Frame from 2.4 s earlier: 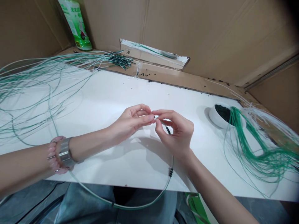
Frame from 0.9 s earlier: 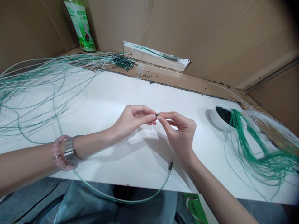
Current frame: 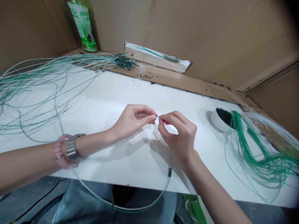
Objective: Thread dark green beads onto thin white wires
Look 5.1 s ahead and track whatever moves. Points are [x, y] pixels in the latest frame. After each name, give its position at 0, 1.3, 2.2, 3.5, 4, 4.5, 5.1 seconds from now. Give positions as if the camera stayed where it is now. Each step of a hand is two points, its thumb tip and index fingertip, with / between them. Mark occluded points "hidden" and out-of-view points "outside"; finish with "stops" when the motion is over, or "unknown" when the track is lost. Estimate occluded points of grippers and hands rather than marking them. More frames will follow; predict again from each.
beaded green and white wire strand: [114, 207] [111, 194] [115, 153] [95, 143] [87, 136] [85, 137] [83, 138]
left hand: [158, 119]/[157, 119] [152, 113]/[149, 118] [113, 152]/[110, 158] [81, 136]/[74, 143] [74, 130]/[67, 135] unknown
right hand: [163, 119]/[158, 124] [152, 117]/[154, 121] [207, 119]/[201, 117] [149, 146]/[149, 149] [159, 143]/[160, 147] [184, 129]/[185, 129] [171, 116]/[169, 117]

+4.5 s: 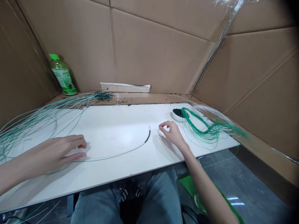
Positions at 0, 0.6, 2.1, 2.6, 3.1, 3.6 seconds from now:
beaded green and white wire strand: [90, 158] [88, 161] [81, 164] [80, 164] stops
right hand: [157, 128]/[158, 128] [147, 123]/[147, 124] stops

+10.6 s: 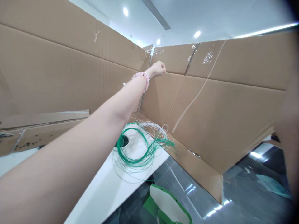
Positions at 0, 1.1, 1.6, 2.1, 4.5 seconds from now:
thin white wire strand: [199, 95] [153, 97] [153, 85] [155, 63] hidden

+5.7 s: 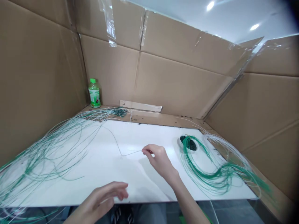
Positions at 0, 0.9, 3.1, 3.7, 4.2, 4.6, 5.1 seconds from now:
thin white wire strand: [119, 148] [109, 139] stops
coiled bundle of green wires: [217, 175] [216, 171] [244, 176] stops
pinch of dark green beads: hidden hidden [190, 142] [188, 138] [162, 135] stops
left hand: [116, 187]/[125, 178] [122, 162]/[120, 167] [120, 161]/[119, 166] [122, 162]/[119, 169] [123, 162]/[118, 172] [124, 161]/[117, 171] [126, 161]/[121, 169]
right hand: [141, 152]/[141, 154] [182, 156]/[188, 150] [188, 138]/[189, 138] [184, 137]/[185, 136] [159, 134]/[160, 133] [162, 133]/[162, 133] [161, 132]/[161, 131]

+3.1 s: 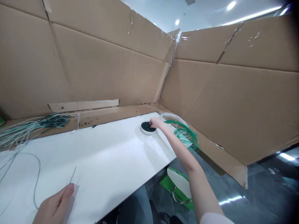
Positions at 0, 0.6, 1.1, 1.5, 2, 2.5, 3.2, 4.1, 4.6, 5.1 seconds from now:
thin white wire strand: [39, 171] [38, 174] [37, 174] [37, 172] [37, 172] [51, 154] [70, 144] [72, 143] [73, 145] [74, 145]
pinch of dark green beads: [150, 126] [148, 123] [124, 130] [126, 129] [124, 128] [122, 129] [124, 127] [123, 127] [124, 127] [122, 130]
left hand: [72, 185]/[74, 191] [75, 186]/[76, 194] [76, 184]/[73, 201] [77, 183]/[70, 201] [81, 180]/[77, 194] [110, 137]/[107, 141] [124, 128]/[123, 128] [124, 126]/[123, 127] [122, 128]/[121, 127] [118, 125]/[117, 124]
right hand: [148, 123]/[149, 122] [145, 123]/[145, 121] [121, 129]/[123, 128] [124, 127]/[124, 127] [123, 126]/[123, 125] [123, 124]/[122, 124] [125, 122]/[124, 121] [124, 122]/[123, 121] [125, 122]/[124, 121] [123, 127]/[123, 127]

